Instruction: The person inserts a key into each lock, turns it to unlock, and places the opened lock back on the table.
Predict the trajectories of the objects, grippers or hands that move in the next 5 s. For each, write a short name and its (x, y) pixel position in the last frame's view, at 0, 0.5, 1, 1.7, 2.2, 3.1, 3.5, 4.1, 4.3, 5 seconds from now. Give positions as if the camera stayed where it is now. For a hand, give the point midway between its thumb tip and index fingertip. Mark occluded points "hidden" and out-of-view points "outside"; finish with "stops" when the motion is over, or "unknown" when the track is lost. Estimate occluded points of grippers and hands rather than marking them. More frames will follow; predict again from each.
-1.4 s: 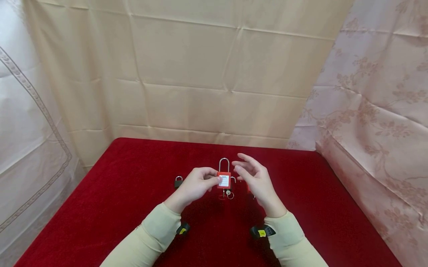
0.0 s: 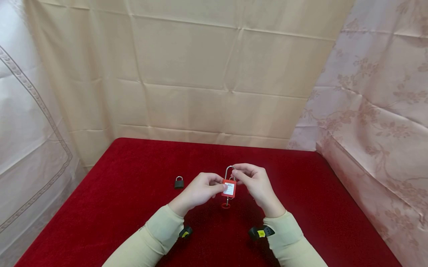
right hand: (234, 170) (235, 168) (238, 167) (239, 167) (240, 167) (240, 168) (240, 169) (241, 169) (240, 168) (243, 165)

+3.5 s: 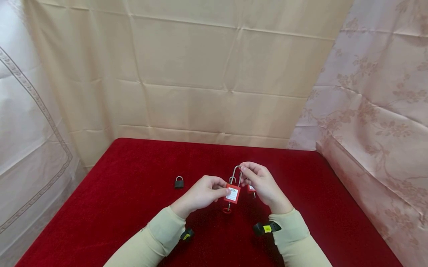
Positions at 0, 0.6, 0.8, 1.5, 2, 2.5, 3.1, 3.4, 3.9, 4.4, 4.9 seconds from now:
red padlock with key: (232, 194) (232, 194) (231, 193) (230, 190) (228, 187) (223, 180) (217, 179) (215, 181) (215, 185) (210, 186) (212, 186)
left hand: (231, 191) (231, 192) (230, 190) (228, 187) (226, 184) (221, 178) (214, 177) (214, 180) (213, 185) (209, 187) (209, 186)
right hand: (240, 169) (240, 169) (240, 168) (242, 165) (243, 165) (239, 164) (227, 165) (229, 165) (228, 170) (227, 173) (225, 174)

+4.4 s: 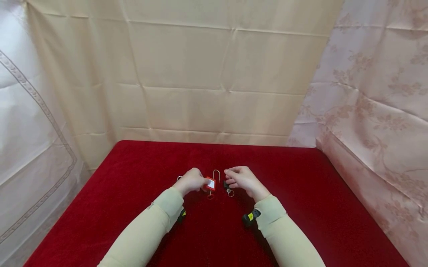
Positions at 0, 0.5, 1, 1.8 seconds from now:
left hand: (208, 185) (208, 185) (208, 186) (200, 163)
right hand: (226, 172) (225, 173) (225, 174) (234, 160)

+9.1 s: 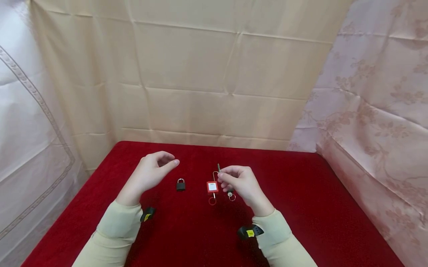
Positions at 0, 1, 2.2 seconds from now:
left hand: (177, 161) (180, 165) (181, 185)

